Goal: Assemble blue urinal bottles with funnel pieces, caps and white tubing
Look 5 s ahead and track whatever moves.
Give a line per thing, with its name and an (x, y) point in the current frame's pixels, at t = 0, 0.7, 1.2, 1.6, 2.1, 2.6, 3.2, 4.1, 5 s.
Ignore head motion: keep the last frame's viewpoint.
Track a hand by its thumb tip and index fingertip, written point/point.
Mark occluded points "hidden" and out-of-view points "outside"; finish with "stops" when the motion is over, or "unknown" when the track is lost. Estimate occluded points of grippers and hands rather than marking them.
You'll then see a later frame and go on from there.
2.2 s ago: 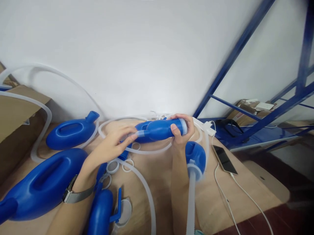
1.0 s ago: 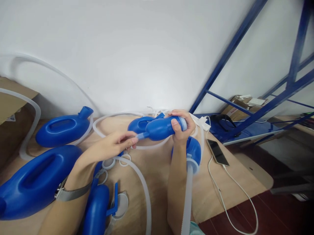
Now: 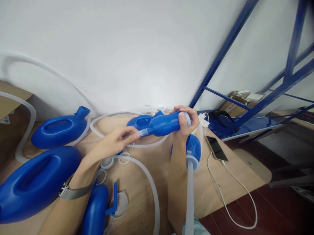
blue funnel piece with white cap: (166, 124) (164, 126) (164, 129) (160, 124) (167, 116) (172, 117) (165, 117) (152, 119) (156, 118)
white corrugated tube: (190, 204) (191, 200) (191, 201) (190, 204) (192, 197) (194, 197) (194, 197) (191, 199) (191, 197)
left hand: (141, 135)/(139, 140) (143, 133)/(137, 143) (146, 138)/(138, 149) (144, 132)/(143, 135) (141, 130)/(138, 125) (132, 118)/(139, 124) (129, 118)/(127, 133) (136, 122)/(125, 137) (135, 121)/(141, 133)
right hand: (179, 113)/(179, 111) (175, 116)/(175, 117) (177, 119)/(175, 120) (172, 111)/(170, 112) (185, 108)/(182, 110) (190, 109)/(187, 111) (183, 110)/(179, 111) (165, 114)/(166, 114) (171, 108)/(170, 111)

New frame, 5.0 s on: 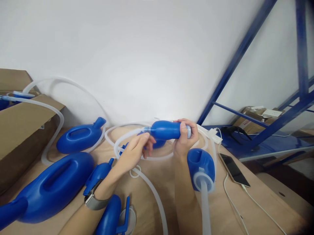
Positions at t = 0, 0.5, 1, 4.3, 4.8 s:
blue funnel piece with white cap: (167, 131) (174, 132) (169, 147) (197, 120) (197, 120)
white corrugated tube: (206, 217) (209, 229) outside (267, 224) (281, 229)
blue urinal bottle with white tube connector: (201, 164) (201, 164) (201, 164) (190, 134) (189, 134)
blue funnel piece with handle: (110, 215) (110, 215) (110, 215) (106, 206) (103, 198)
left hand: (150, 132)/(154, 144) (151, 141)/(152, 134) (158, 138)/(159, 131) (107, 224)/(109, 200) (100, 210)/(93, 190)
right hand: (182, 123)/(181, 125) (193, 125)/(191, 124) (178, 167)/(177, 153) (200, 130)/(201, 130) unknown

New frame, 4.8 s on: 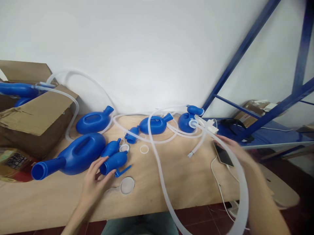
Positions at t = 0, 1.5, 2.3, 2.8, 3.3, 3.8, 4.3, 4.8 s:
blue funnel piece with handle: (115, 163) (158, 123) (155, 119) (156, 123) (154, 121) (154, 123) (153, 129) (143, 129)
small white plastic ring: (125, 148) hidden (131, 146) (134, 119) (142, 116) (140, 124) (141, 133) (125, 135)
left hand: (113, 169)/(108, 158) (128, 158)/(134, 151) (134, 150)/(131, 151) (143, 126)/(135, 126) (140, 123)/(142, 124) (143, 134)/(144, 116) (146, 148)/(150, 120) (117, 111)/(142, 113)

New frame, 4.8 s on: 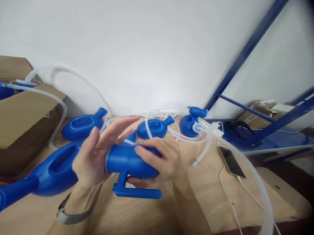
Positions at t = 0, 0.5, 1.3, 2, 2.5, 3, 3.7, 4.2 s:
blue funnel piece with handle: (132, 162) (137, 152) (152, 162) (160, 162) (167, 158) (174, 156) (173, 160) (171, 157)
blue urinal bottle: (59, 168) (59, 168) (59, 168) (105, 207) outside (170, 202) (162, 180) (162, 180)
small white plastic ring: (107, 160) (128, 161) (140, 162) (150, 160) (157, 155) (163, 154) (162, 157) (161, 154)
left hand: (96, 120)/(136, 120) (125, 171)/(153, 136) (35, 180)/(23, 163) unknown
right hand: (126, 178)/(133, 154) (138, 139)/(132, 136) (154, 167)/(150, 151) (161, 169)/(159, 154) (166, 164)/(168, 149) (176, 163)/(178, 144) (182, 168)/(172, 156) (176, 167)/(170, 158)

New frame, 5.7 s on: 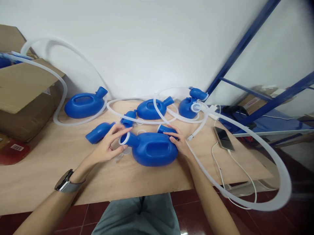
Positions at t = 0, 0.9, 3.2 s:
large white plastic ring: (125, 138) hidden (120, 144)
left hand: (127, 143)/(132, 130) (122, 175)/(145, 153) unknown
right hand: (169, 136)/(164, 133) (165, 140)/(159, 136) (177, 127)/(173, 128)

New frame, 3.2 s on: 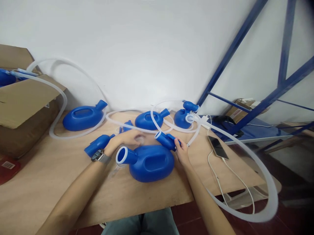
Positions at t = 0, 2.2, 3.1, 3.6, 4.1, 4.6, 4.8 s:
blue funnel piece with handle: (166, 141) (156, 130) (151, 125) (152, 127) (142, 118) (143, 120) (140, 124)
small white plastic ring: (158, 135) (146, 130) hidden hidden hidden hidden hidden
translucent white cap with strap: hidden (128, 141) (136, 123) (136, 124) (123, 116) (126, 118) (122, 123)
right hand: (175, 137)/(170, 138) (162, 118)/(159, 121) (159, 109)/(153, 113) (168, 119)/(157, 118) (157, 106)/(144, 104) (142, 113)/(137, 113) (136, 125)/(134, 113)

